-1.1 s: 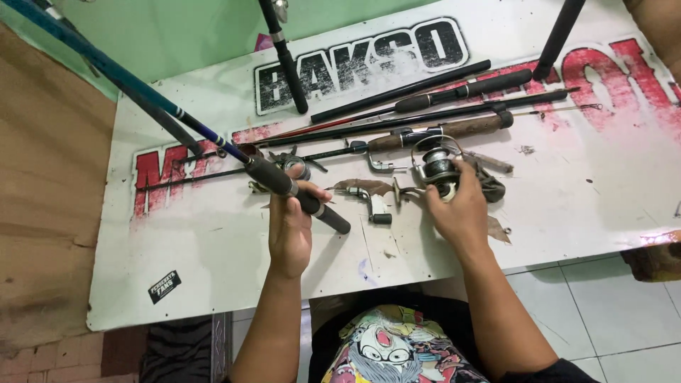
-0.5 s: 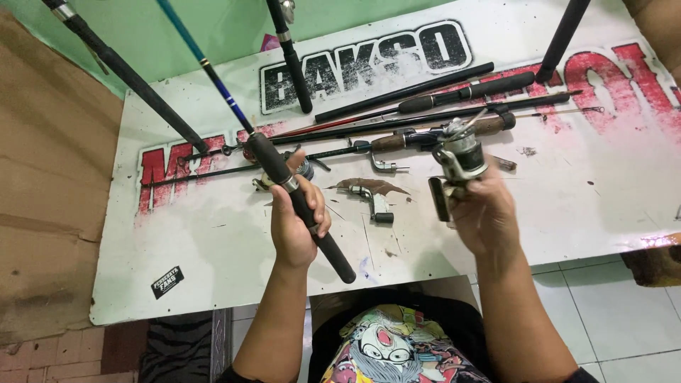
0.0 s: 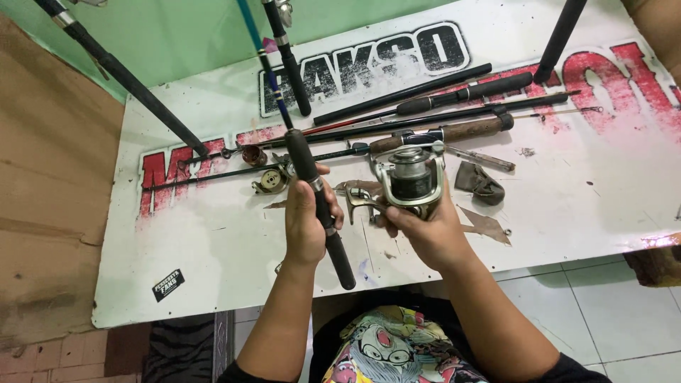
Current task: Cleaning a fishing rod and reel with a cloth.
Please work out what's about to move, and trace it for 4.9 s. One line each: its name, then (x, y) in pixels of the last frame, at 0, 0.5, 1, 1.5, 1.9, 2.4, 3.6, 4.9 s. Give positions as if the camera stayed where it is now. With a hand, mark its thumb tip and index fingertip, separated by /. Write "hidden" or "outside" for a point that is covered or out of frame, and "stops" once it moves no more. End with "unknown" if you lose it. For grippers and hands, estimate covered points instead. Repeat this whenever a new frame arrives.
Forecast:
blue fishing rod with black grip: (300, 151) (324, 153) (318, 152) (311, 157) (268, 160) (284, 176) (265, 197) (275, 182)
large silver spinning reel: (410, 181) (402, 189) (399, 186) (394, 183) (352, 137) (362, 136) (334, 144) (347, 140)
left hand: (295, 182)/(325, 170) (316, 186)/(344, 172) (327, 186)/(347, 183) (329, 191)/(343, 201) (306, 182)/(318, 186) (326, 185)/(339, 194) (290, 183)/(310, 213) (321, 178)/(332, 193)
right hand: (391, 211)/(414, 174) (385, 220)/(415, 173) (377, 212)/(411, 168) (374, 212)/(407, 165) (350, 227)/(373, 187) (342, 233)/(352, 214) (343, 236)/(349, 225) (347, 229)/(347, 219)

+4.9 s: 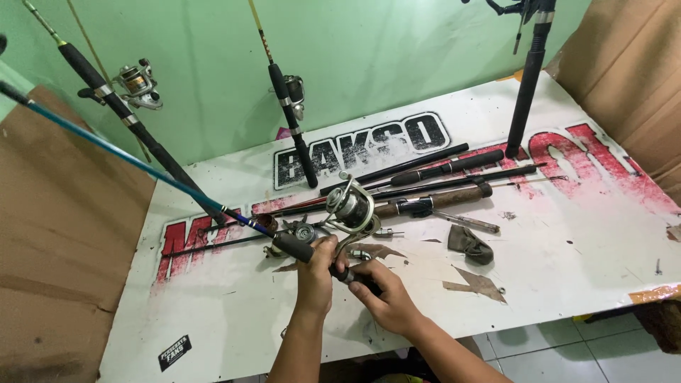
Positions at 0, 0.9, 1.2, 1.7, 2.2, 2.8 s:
large silver spinning reel: (351, 209) (354, 206) (352, 204) (354, 209) (365, 214) (376, 213)
left hand: (329, 241)/(339, 254) (330, 240)/(342, 249) (329, 239)/(340, 253) (331, 243)/(341, 259) (344, 244)/(349, 272) (349, 243)/(359, 249)
right hand: (352, 288)/(353, 279) (348, 288)/(353, 276) (349, 290)/(356, 275) (355, 284)/(352, 279) (346, 292)/(347, 275) (356, 285)/(359, 266)

